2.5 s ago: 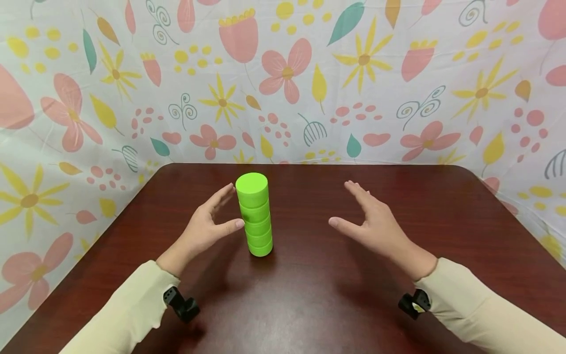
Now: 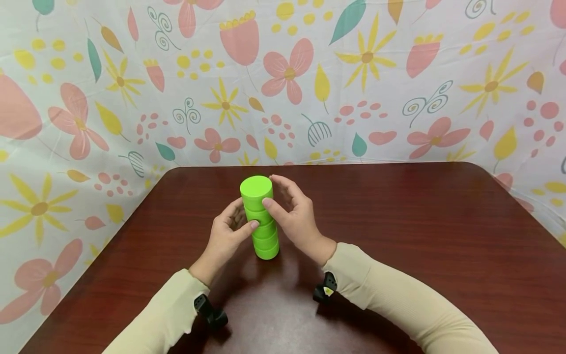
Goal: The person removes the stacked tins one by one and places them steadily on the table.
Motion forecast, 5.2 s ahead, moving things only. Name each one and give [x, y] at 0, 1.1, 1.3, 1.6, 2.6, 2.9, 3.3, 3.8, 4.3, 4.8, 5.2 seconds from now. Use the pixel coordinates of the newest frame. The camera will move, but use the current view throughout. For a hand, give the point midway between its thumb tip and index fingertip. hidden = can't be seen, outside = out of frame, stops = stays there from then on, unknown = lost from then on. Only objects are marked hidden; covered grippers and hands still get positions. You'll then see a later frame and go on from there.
round lime green tin: [256, 193] [257, 193] [256, 193] [257, 193] [260, 187] [271, 185] [288, 192] [296, 207] [298, 217] [299, 225] [300, 235]
right hand: [277, 187] [270, 186] [269, 186] [268, 188] [272, 183] [283, 179] [299, 187] [307, 202] [308, 213] [309, 222] [308, 231]

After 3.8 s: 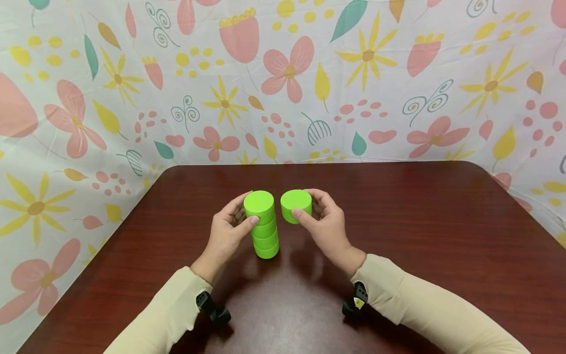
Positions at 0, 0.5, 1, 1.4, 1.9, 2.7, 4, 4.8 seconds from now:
round lime green tin: [296, 206] [298, 217] [299, 224] [300, 234] [300, 239] [300, 242] [305, 244] [306, 245]
right hand: [307, 202] [309, 212] [309, 221] [308, 230] [308, 236] [306, 240] [316, 245] [317, 246]

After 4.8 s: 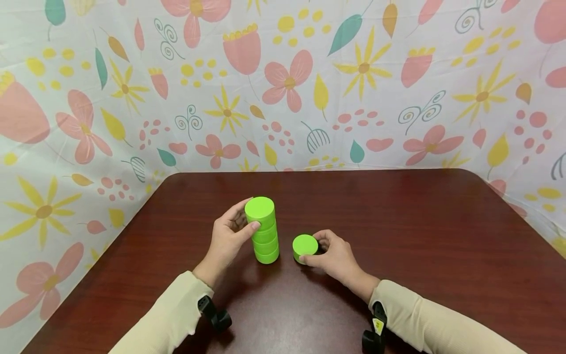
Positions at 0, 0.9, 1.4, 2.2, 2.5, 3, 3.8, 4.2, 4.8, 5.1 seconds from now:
round lime green tin: [260, 213] [260, 213] [260, 213] [260, 213] [259, 212] [259, 213] [261, 210] [267, 206] [287, 205] [302, 207]
left hand: [266, 211] [264, 210] [265, 210] [263, 218] [265, 221] [268, 225] stops
right hand: [317, 249] [312, 229] [297, 209] [274, 207] [272, 208] [270, 209] [272, 207] [278, 203] [299, 203] [313, 206]

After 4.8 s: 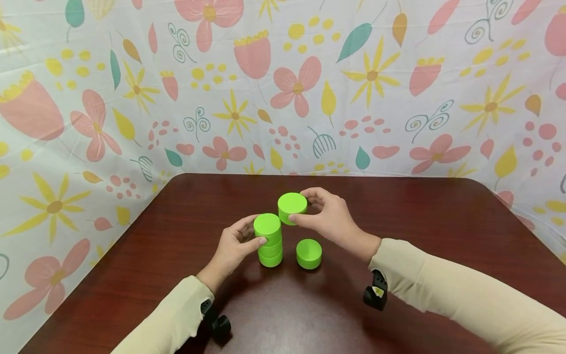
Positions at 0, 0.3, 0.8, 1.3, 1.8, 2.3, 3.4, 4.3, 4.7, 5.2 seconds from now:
round lime green tin: [293, 208] [307, 212] [326, 218] [335, 226] [336, 240] [338, 246] [338, 254] [339, 255] [340, 262] [340, 262]
right hand: [305, 207] [318, 210] [337, 217] [346, 226] [347, 240] [349, 247] [349, 254] [351, 254] [352, 246] [341, 234]

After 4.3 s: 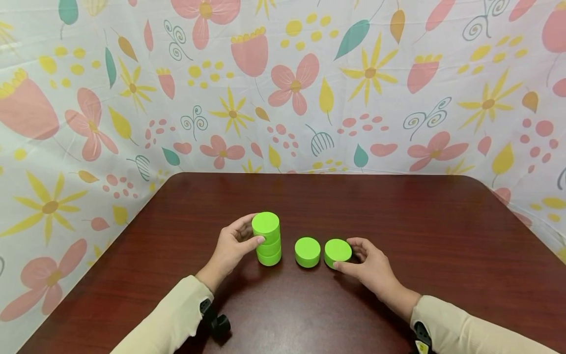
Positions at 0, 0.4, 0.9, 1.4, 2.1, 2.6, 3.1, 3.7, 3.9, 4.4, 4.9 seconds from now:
round lime green tin: [266, 228] [266, 228] [266, 228] [266, 228] [266, 228] [266, 229] [266, 229] [270, 223] [273, 221] [290, 218] [309, 218]
left hand: [271, 227] [272, 227] [270, 228] [271, 235] [275, 237] stops
right hand: [350, 252] [350, 244] [340, 232] [312, 222] [283, 226] [277, 227] [276, 227] [280, 220] [284, 218] [300, 215] [321, 216]

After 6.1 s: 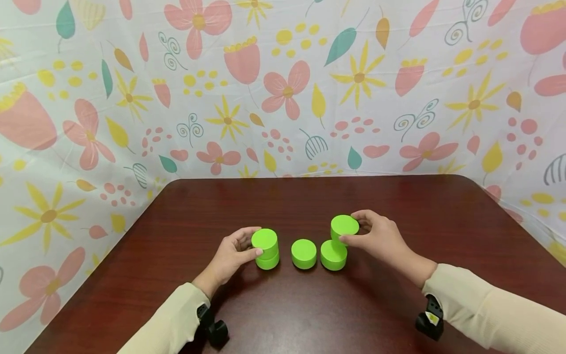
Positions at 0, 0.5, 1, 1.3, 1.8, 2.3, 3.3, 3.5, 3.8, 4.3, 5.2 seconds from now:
round lime green tin: [345, 230] [358, 237] [363, 245] [364, 251] [365, 254] [365, 255] [363, 248] stops
right hand: [355, 227] [368, 235] [373, 244] [374, 249] [375, 253] [376, 250] [298, 218] [285, 225] [275, 235] [271, 239] [271, 242]

